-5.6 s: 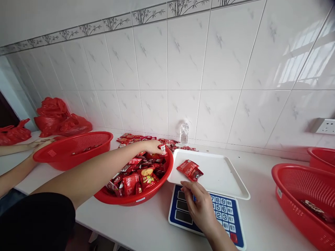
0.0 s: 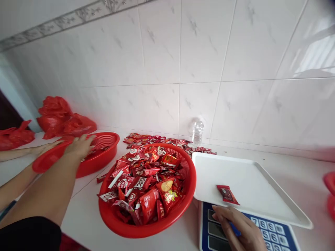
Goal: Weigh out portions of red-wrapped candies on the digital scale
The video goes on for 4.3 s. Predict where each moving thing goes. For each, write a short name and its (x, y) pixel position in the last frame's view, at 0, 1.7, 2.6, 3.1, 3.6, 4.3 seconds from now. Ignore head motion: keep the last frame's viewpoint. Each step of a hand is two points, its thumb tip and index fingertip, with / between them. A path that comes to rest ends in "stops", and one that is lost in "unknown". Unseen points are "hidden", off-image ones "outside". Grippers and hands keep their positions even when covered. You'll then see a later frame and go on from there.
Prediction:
blue pen: (235, 229) hidden (240, 237) stops
bunch of red candy packets: (92, 149) (86, 166) hidden hidden hidden hidden
left hand: (94, 142)/(94, 136) (175, 186)/(179, 185) (193, 166)/(191, 166) unknown

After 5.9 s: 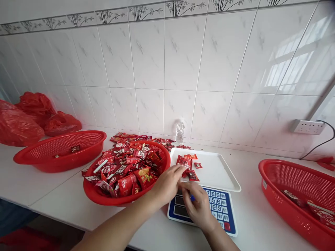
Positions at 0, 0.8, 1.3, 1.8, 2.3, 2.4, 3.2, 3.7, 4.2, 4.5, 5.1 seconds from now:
handful of red candy packets: (184, 162) (184, 162) (183, 163) (185, 162) (190, 161) (188, 160) (191, 154) (235, 146) (278, 170) hidden hidden
small orange-red wrapped candy: (191, 157) (191, 157) (191, 157) (191, 157) (191, 157) (191, 157) (191, 157) (191, 157) (191, 157) (191, 157) (176, 157)
left hand: (181, 177)/(189, 171) (184, 190)/(186, 186) (185, 188)/(187, 187) (186, 188)/(188, 190) (187, 190)/(189, 192) (187, 189)/(189, 192) (188, 191)/(190, 193) (188, 192)/(191, 195) (190, 193)/(191, 195) (190, 194)/(192, 196) (187, 197)/(191, 199)
right hand: (186, 190)/(179, 187) (189, 163)/(185, 160) (178, 167)/(177, 159) (183, 176)/(177, 169) (194, 164)/(193, 155) (189, 163)/(189, 153) (189, 151)/(191, 155) (236, 136)/(234, 146) (273, 161)/(277, 168) (222, 153)/(224, 147) (173, 162)/(175, 153)

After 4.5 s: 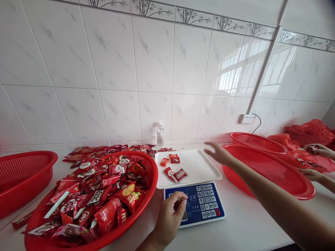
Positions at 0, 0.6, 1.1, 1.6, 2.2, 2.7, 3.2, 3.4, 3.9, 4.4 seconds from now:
small orange-red wrapped candy: (164, 162) (159, 165) (164, 167) (217, 146) hidden hidden hidden hidden hidden hidden
pair of red wrapped candies: hidden hidden hidden hidden hidden hidden hidden hidden (151, 160) (158, 159)
left hand: (187, 200)/(189, 202) (185, 204)/(188, 205) (185, 206)/(190, 207) (187, 209)/(192, 209) (189, 209)/(194, 211) (167, 199)/(175, 200) (135, 193)/(142, 190) (141, 182)/(144, 181) (149, 165)/(150, 163) (161, 157)/(163, 155)
right hand: (205, 151)/(205, 145) (161, 172)/(161, 161) (166, 168)/(170, 167) (215, 147)/(221, 150) (214, 157)/(214, 154) (183, 192)/(178, 189) (187, 192)/(183, 190) (186, 192)/(182, 190) stops

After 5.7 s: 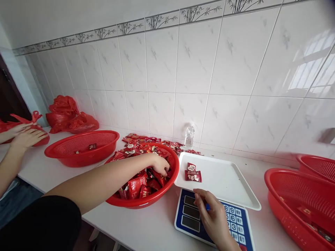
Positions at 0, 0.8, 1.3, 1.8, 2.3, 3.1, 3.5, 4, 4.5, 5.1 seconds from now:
handful of red and white candies: hidden (163, 162) (168, 148) (192, 164) (202, 171) stops
few dark red wrapped candies: hidden hidden hidden hidden hidden hidden (167, 166) (177, 147) (187, 169) (187, 168)
left hand: (165, 177)/(164, 177) (165, 172)/(167, 162) (166, 155)/(167, 157) (201, 160)/(198, 157) (205, 190)/(207, 168) (170, 164)/(172, 161) (164, 169)/(167, 168) (174, 146)/(176, 148) (183, 172)/(190, 166) (178, 223)/(186, 223)

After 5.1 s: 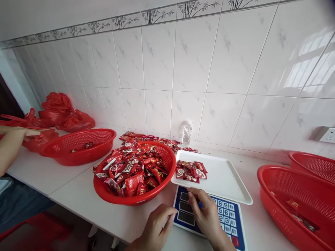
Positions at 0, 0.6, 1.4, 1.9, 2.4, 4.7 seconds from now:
blue pen: (200, 205) (200, 199) hidden hidden hidden (213, 194)
few dark red wrapped candies: (184, 167) (184, 167) (183, 163) (183, 163) (186, 152) (191, 160)
left hand: (174, 218)/(181, 218) (172, 213)/(176, 213) (172, 221)/(176, 221) stops
right hand: (192, 195)/(186, 192) (191, 189)/(188, 185) (182, 172)/(184, 163) (182, 169)/(182, 160) (192, 152)/(191, 155) (205, 185)/(200, 182)

